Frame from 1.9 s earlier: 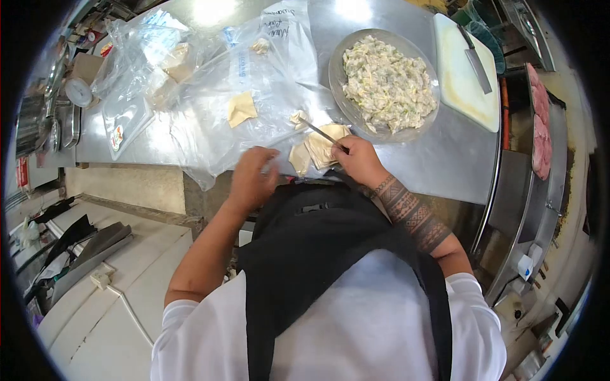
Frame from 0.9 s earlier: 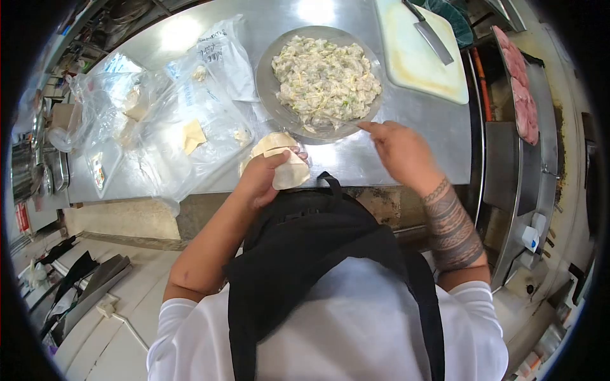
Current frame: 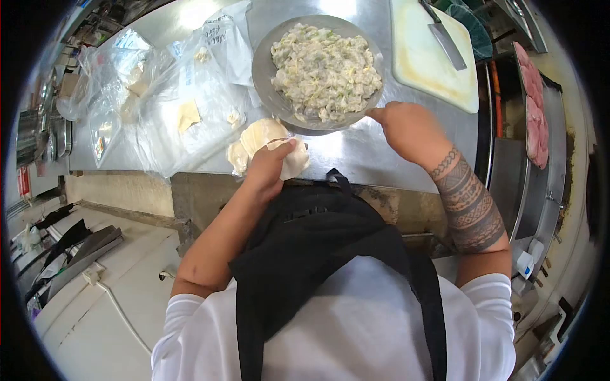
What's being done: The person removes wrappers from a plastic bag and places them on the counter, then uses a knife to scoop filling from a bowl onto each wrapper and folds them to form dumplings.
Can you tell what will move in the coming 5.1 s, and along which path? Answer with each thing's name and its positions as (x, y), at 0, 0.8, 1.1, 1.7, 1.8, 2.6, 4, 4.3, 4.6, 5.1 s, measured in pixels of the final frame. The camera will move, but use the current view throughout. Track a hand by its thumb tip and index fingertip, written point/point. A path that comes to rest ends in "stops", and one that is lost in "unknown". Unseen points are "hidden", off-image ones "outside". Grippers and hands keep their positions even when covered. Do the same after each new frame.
small metal table knife: (363, 113) (340, 126) (343, 121) (305, 147) (297, 148) (228, 153) (332, 146) (298, 140) (254, 138) (261, 131)
pale dumpling wrapper: (291, 157) (287, 145) (301, 144) (278, 140) (273, 138) (211, 162) (230, 106) (234, 110) (229, 108) (229, 108)
left hand: (293, 141)/(296, 140) (267, 133)/(280, 126) (280, 128)/(294, 123) (253, 125)/(277, 120) (247, 121)/(269, 121) (226, 167)/(225, 163) (227, 110)/(229, 98) (228, 113)/(230, 99) (211, 127)/(207, 106) (252, 167)/(257, 157)
right hand: (388, 121)/(372, 113) (367, 143)/(351, 128) (367, 130)/(352, 119) (344, 166)/(318, 147) (335, 167)/(308, 149) (274, 152)/(242, 146) (342, 163)/(338, 146) (303, 150)/(304, 145) (260, 153)/(269, 148) (264, 141)/(268, 141)

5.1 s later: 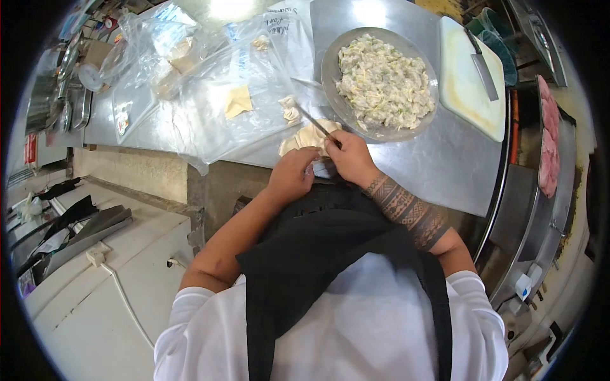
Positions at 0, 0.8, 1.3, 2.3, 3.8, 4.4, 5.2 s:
small metal table knife: (324, 131) (413, 125) (405, 133) (400, 137) (334, 138) (370, 146) (390, 165)
pale dumpling wrapper: (316, 139) (337, 152) (335, 154) (349, 147) (301, 144) (227, 102) (272, 93)
left hand: (310, 166)/(317, 156) (343, 145)/(347, 135) (341, 142)/(338, 141) (332, 130)/(344, 126) (313, 173)/(322, 136) (241, 92)/(236, 103) (270, 98)/(270, 82)
right hand: (328, 143)/(329, 143) (433, 142)/(420, 129) (428, 144)/(417, 137) (423, 158)/(408, 139) (386, 147)/(351, 137) (379, 166)/(377, 153) (387, 182)/(384, 173)

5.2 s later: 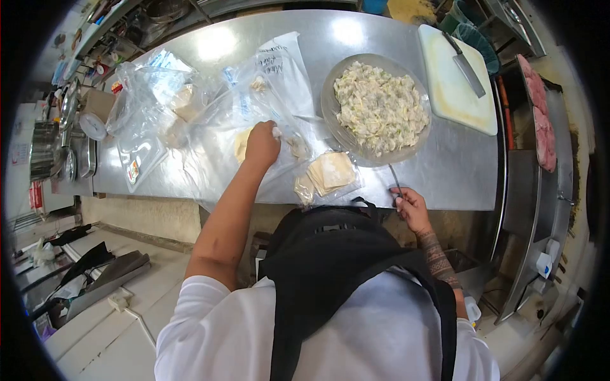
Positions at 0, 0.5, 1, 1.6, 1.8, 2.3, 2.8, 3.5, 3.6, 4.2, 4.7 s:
small metal table knife: (396, 183) (395, 184) (326, 170) (336, 178) (338, 171) (409, 152) (388, 178) (358, 161) (367, 157) (391, 154) (377, 187)
pale dumpling wrapper: (277, 132) (290, 131) stops
pale dumpling wrapper: (335, 170) (335, 170) (328, 167) (333, 164) (341, 190) (351, 181) (362, 176) (331, 146) (330, 146) (275, 157) (262, 130)
left hand: (276, 138)/(274, 122) (288, 135)/(286, 123) (274, 149)/(269, 130) (326, 169)/(338, 174) (337, 164)/(352, 170) (361, 172)/(357, 169) (348, 163)/(360, 159) (309, 143)/(326, 126) (338, 171)/(337, 140) (286, 152)/(289, 160) (277, 131)/(267, 130)
right hand: (396, 200)/(392, 191) (392, 201)/(390, 195) (331, 186)/(336, 180) (339, 177)/(341, 176) (361, 187)/(354, 176) (425, 162)/(414, 153) (412, 193)/(394, 181) (388, 182)/(367, 166) (403, 172)/(378, 161) (409, 173)/(397, 152) (387, 199)/(382, 182)

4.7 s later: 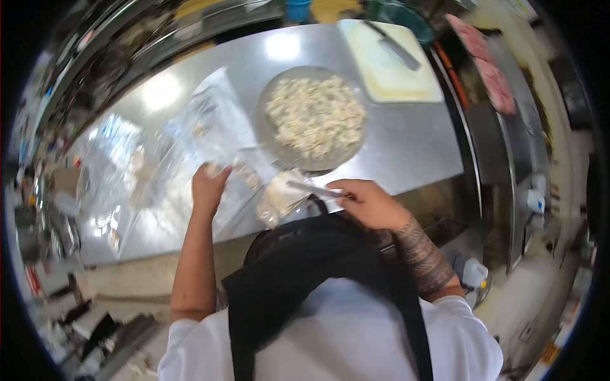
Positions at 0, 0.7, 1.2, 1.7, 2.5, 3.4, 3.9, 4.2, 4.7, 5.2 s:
small metal table knife: (327, 193) (327, 190) (280, 189) (299, 173) (338, 150) (344, 166) (335, 150) (334, 172) (334, 156) (306, 185)
pale dumpling wrapper: (213, 171) (230, 154) stops
pale dumpling wrapper: (288, 189) (288, 189) (288, 189) (285, 188) (302, 193) (306, 185) (309, 184) (313, 183) (298, 188) (284, 181)
left hand: (226, 168)/(217, 170) (230, 159)/(226, 147) (215, 174)/(200, 156) (277, 211)/(282, 201) (301, 188)/(303, 181) (291, 176)/(300, 168) (296, 175)/(304, 167) (296, 175)/(306, 166) (281, 182)/(292, 172) (253, 179)/(272, 172)
right hand: (340, 201)/(331, 187) (340, 197)/(333, 186) (288, 202)/(292, 196) (295, 186)/(297, 186) (360, 154)/(347, 149) (366, 170)/(351, 164) (355, 151)/(341, 149) (356, 175)/(341, 170) (357, 161)/(342, 153) (333, 194)/(314, 186)

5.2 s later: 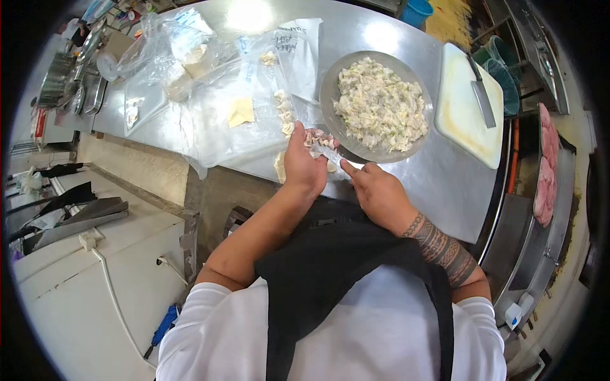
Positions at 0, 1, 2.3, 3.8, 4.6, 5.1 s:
small metal table knife: (337, 159) (367, 173) (325, 157) (392, 149) (376, 160) (381, 154)
pale dumpling wrapper: (319, 145) (235, 95) (280, 87) stops
pale dumpling wrapper: hidden (315, 155) (315, 155) (335, 173) (343, 164) (332, 162)
left hand: (292, 125)/(314, 129) (252, 92)/(245, 100) (270, 94)/(273, 76) (338, 160)/(343, 160) (330, 146)/(344, 144) (314, 145)/(332, 142)
right hand: (357, 183)/(344, 164) (372, 188)/(371, 175) (321, 172)/(329, 169) (407, 161)/(400, 154) (394, 172)/(381, 157) (401, 171)/(388, 152)

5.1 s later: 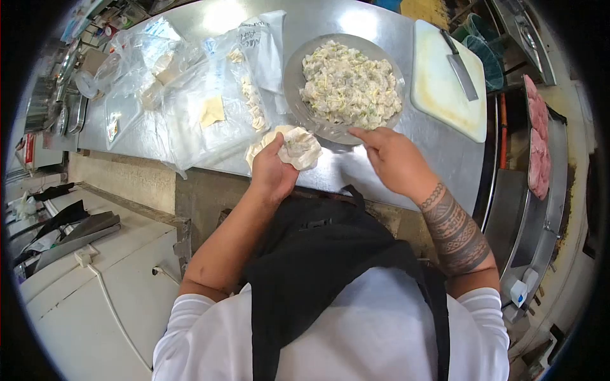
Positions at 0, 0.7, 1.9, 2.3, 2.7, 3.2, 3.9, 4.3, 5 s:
small metal table knife: (347, 132) (300, 145) (362, 171) (370, 170) (370, 169) (297, 144) (279, 139) (281, 155) (357, 133)
pale dumpling wrapper: (300, 149) (287, 135) (212, 80) (220, 71) (237, 65) (240, 72) stops
left hand: (279, 133)/(298, 129) (255, 116)/(279, 115) (227, 82)/(223, 83) (229, 80)/(226, 65) (242, 76)/(242, 59) (238, 82)/(235, 63) (263, 170)/(272, 160) (272, 143)/(287, 144) (292, 141)/(298, 135)
right hand: (370, 149)/(354, 130) (328, 170)/(308, 150) (348, 182)/(349, 178) (351, 180)/(351, 176) (351, 179)/(350, 175) (293, 157)/(302, 155) (283, 152)/(289, 151) (288, 148)/(289, 149) (373, 144)/(366, 136)

